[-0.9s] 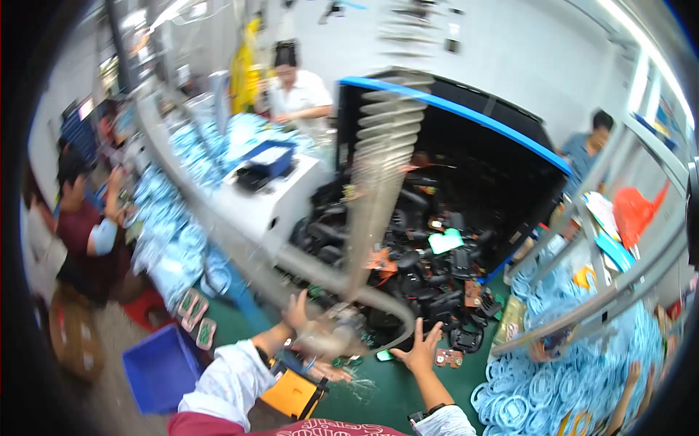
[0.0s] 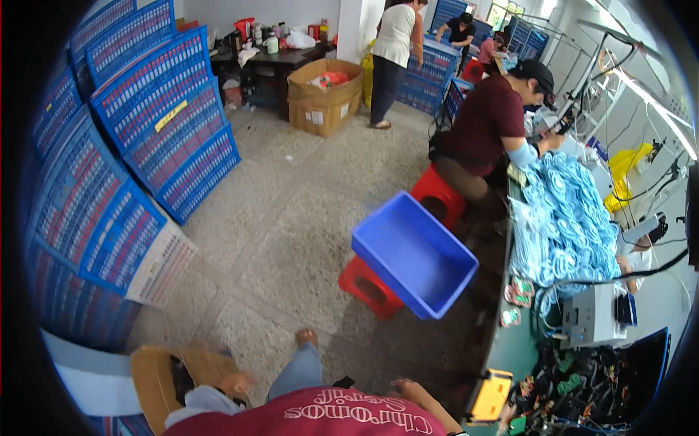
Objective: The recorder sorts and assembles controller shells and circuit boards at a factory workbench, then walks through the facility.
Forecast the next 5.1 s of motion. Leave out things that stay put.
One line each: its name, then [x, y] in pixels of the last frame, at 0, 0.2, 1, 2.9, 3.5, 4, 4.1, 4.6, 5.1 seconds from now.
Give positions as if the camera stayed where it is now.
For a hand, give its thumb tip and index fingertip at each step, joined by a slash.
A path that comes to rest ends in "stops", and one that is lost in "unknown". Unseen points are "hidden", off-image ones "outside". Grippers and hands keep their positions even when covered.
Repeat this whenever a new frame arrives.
blue plastic crate with striped lining: [455, 98] [455, 98] [455, 98] [455, 98] [465, 100] [458, 113] stops
left hand: [255, 382]/[255, 383] [236, 342]/[234, 345] [228, 223]/[227, 225] [418, 85]/[415, 87] [463, 85]/[462, 87] [446, 85]/[443, 86] [449, 89]/[446, 90] [488, 97]/[485, 99] [491, 99]/[488, 100]
right hand: [389, 390]/[392, 379] [362, 352]/[366, 345] [319, 147]/[319, 149] [456, 125]/[455, 128] [442, 131]/[440, 130] [475, 125]/[472, 129] [481, 127]/[479, 131] [503, 138]/[501, 141] [528, 131]/[527, 134]

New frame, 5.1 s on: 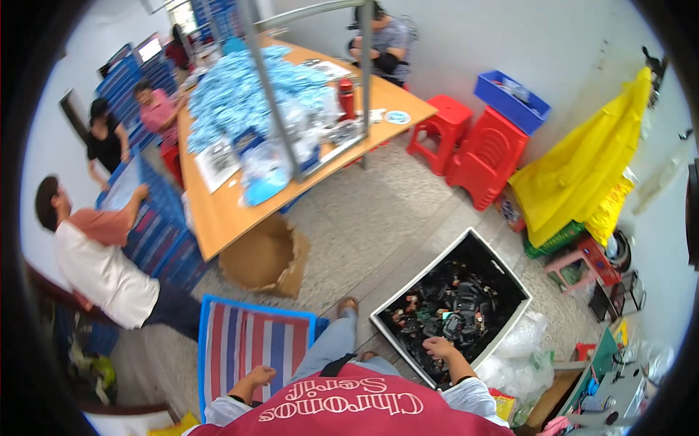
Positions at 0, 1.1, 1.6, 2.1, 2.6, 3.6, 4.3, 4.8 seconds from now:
left hand: [277, 373]/[277, 373] [395, 182]/[392, 185] [459, 161]/[454, 162] [537, 224]/[532, 223] [580, 283]/[575, 281] [629, 318]/[626, 317] [639, 326]/[636, 325] [646, 351]/[643, 350]
right hand: [424, 346]/[422, 347] [438, 300]/[438, 297] [488, 248]/[483, 251] [521, 279]/[515, 282] [607, 288]/[599, 293] [655, 331]/[653, 334] [646, 351]/[641, 358] [645, 357]/[641, 362]

